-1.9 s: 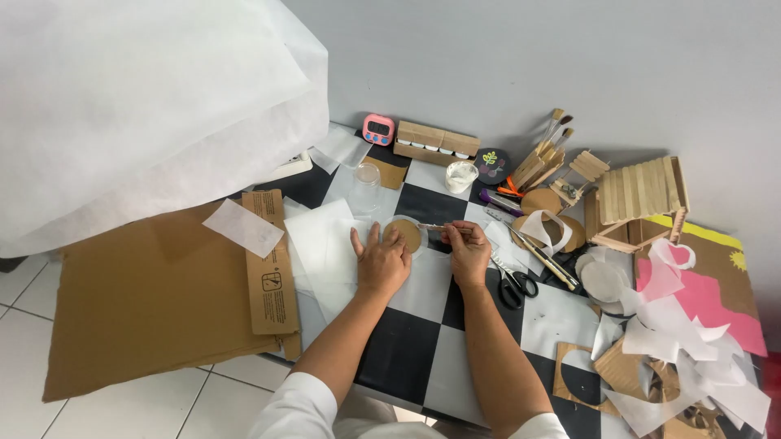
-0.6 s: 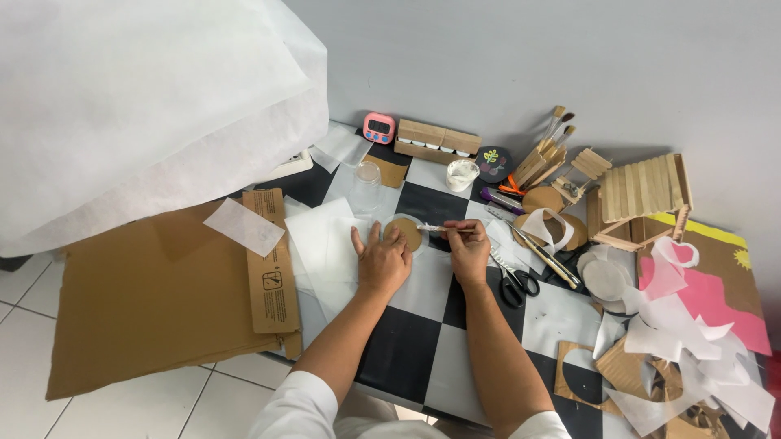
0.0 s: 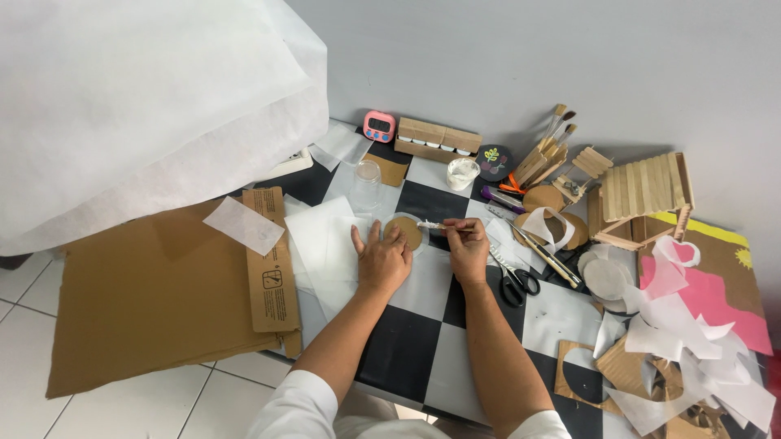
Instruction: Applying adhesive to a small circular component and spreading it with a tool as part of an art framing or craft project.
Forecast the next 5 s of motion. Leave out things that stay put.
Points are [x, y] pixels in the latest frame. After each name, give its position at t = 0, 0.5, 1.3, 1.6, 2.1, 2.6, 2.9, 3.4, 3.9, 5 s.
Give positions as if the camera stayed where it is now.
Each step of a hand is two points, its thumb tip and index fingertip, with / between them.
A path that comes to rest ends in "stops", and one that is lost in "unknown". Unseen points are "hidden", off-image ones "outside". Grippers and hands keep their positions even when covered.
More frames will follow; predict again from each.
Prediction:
small metal glue spreader: [442, 226] [442, 230] [437, 232] [433, 234] [434, 236] [433, 232] [420, 230] [420, 230] [416, 232] [415, 225]
right hand: [449, 229]/[457, 227] [450, 231]/[458, 229] [445, 242]/[445, 239] [440, 240]/[433, 233] [443, 240]/[437, 236] [440, 240]/[433, 232] [427, 238]/[419, 230] [425, 238]/[418, 233] [422, 237]/[414, 228] [423, 232]/[419, 226]

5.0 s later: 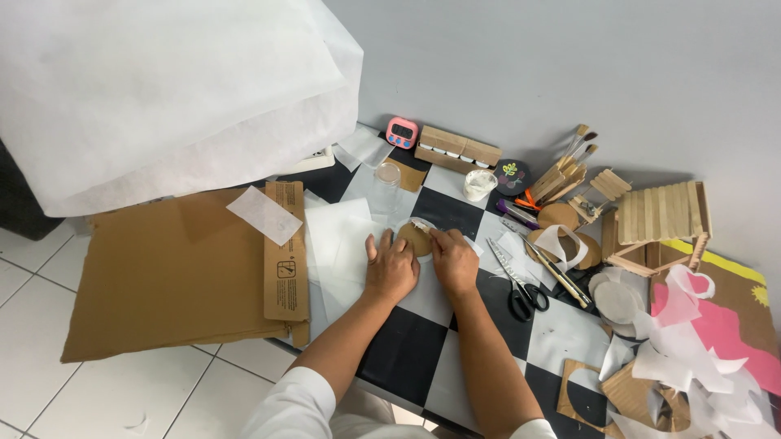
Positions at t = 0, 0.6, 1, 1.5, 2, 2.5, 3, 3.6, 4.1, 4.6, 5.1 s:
small metal glue spreader: [430, 232] [424, 235] [421, 241] [433, 236] [447, 232] [504, 187] [491, 199] [492, 263] [505, 270] stops
small white glue jar: [480, 185] [480, 185] [480, 185] [480, 185] [480, 185] [480, 185] [476, 195] [477, 269] [486, 269] stops
left hand: [410, 255]/[409, 246] [411, 255]/[410, 246] [412, 257]/[408, 250] [410, 256]/[408, 247] [409, 254]/[409, 245] [409, 255]/[410, 246] [410, 255]/[408, 246] [478, 304]/[459, 254] [479, 283]/[472, 257] stops
right hand: [437, 239]/[433, 233] [431, 240]/[426, 236] [424, 245]/[420, 240] [439, 244]/[435, 236] [454, 240]/[450, 233] [504, 191]/[503, 189] [491, 204]/[489, 199] [498, 265]/[501, 251] [519, 268]/[516, 268] [510, 265]/[506, 264] [510, 266]/[509, 264]

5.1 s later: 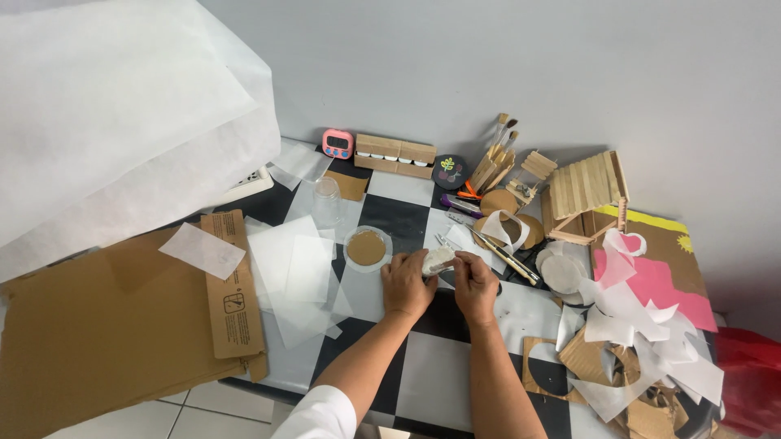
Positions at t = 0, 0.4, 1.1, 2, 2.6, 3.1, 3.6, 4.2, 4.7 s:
small metal glue spreader: [451, 265] [450, 266] [447, 265] [447, 267] [466, 250] [479, 240] [423, 259] [410, 250] [409, 255]
small white glue jar: [437, 261] [435, 262] [435, 262] [436, 265] [434, 261] [426, 216] stops
left hand: [432, 277]/[425, 253] [432, 277]/[426, 253] [430, 277]/[426, 253] [429, 278]/[429, 251] [434, 276]/[423, 252] [423, 240]/[409, 222] [375, 277]/[373, 253] stops
right hand: [459, 258]/[458, 256] [459, 257]/[457, 254] [453, 259]/[454, 253] [455, 261]/[457, 253] [491, 254]/[494, 252] [491, 253]/[497, 259] [433, 269]/[432, 263] [415, 256]/[414, 248] [414, 260]/[413, 253]

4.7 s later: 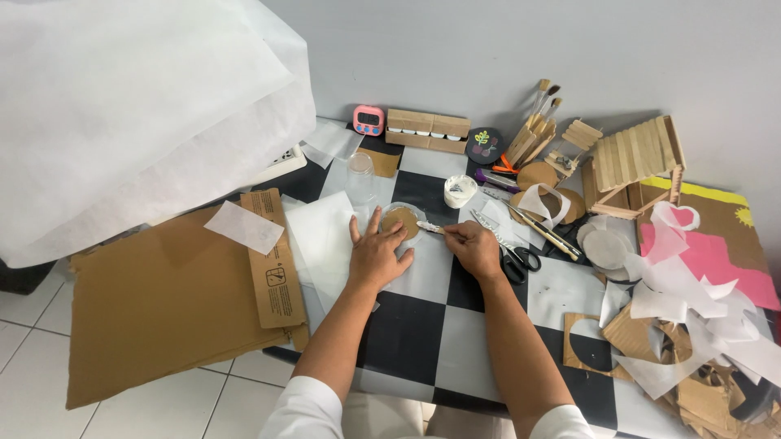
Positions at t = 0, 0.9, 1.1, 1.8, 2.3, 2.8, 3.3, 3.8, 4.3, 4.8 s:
small metal glue spreader: [441, 229] [437, 225] [439, 233] [440, 228] [441, 228] [439, 237] [440, 230] [494, 203] [484, 226] [487, 224]
small white glue jar: [459, 191] [459, 191] [459, 191] [459, 191] [459, 191] [459, 191] [459, 191] [459, 191] [467, 198] [474, 202]
left hand: [411, 250]/[406, 231] [410, 250]/[406, 231] [410, 250]/[405, 231] [409, 250]/[405, 231] [409, 250]/[404, 231] [410, 250]/[405, 231] [410, 251]/[404, 230] [407, 237]/[400, 218] [461, 232]/[440, 190] [462, 216]/[451, 172]
right hand: [447, 234]/[445, 227] [451, 234]/[443, 226] [453, 238]/[445, 232] [455, 236]/[445, 227] [454, 237]/[444, 228] [451, 243]/[444, 237] [453, 238]/[444, 231] [497, 218]/[501, 207] [484, 223]/[480, 217] [482, 220]/[481, 213]

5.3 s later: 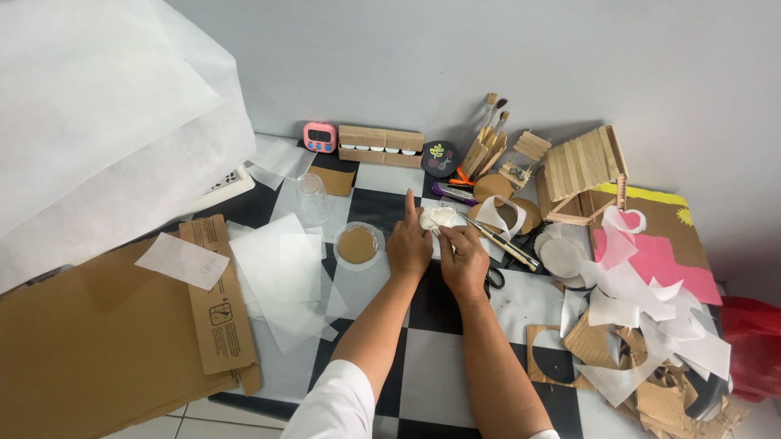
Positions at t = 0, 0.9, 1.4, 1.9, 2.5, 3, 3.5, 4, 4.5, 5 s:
small metal glue spreader: [444, 238] [469, 226] [466, 219] [403, 248] [392, 257] [391, 258] [392, 256] [392, 259] [389, 264] [392, 256]
left hand: [426, 234]/[409, 193] [426, 235]/[413, 195] [416, 229]/[412, 196] [349, 256]/[360, 247] [348, 262]/[361, 254] [346, 261]/[360, 254] [342, 259]/[347, 227] stops
right hand: [445, 232]/[442, 226] [483, 226]/[480, 223] [484, 224]/[480, 218] [415, 255]/[410, 248] [407, 264]/[396, 256] stops

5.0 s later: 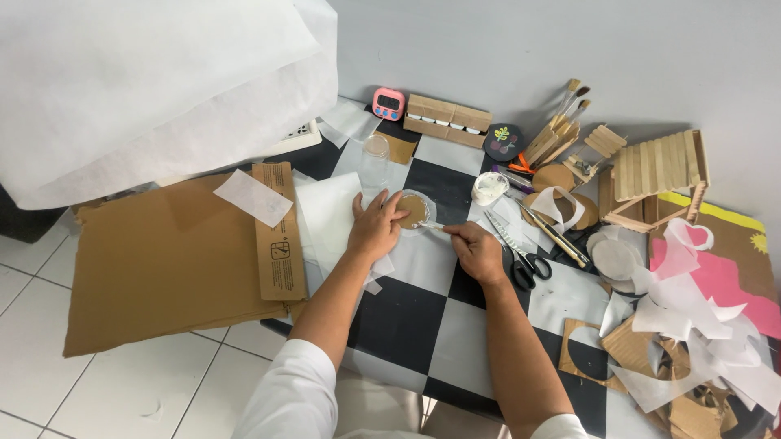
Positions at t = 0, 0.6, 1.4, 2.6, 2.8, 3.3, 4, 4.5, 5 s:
small metal glue spreader: [442, 227] [445, 228] [443, 228] [449, 221] [445, 229] [439, 234] [427, 233] [422, 235] [447, 227]
right hand: [455, 235]/[445, 228] [460, 232]/[449, 227] [457, 236]/[446, 230] [467, 233]/[456, 223] [459, 236]/[448, 228] [454, 239]/[442, 233] [435, 238]/[427, 232] [429, 243]/[419, 235] [460, 236]/[449, 228]

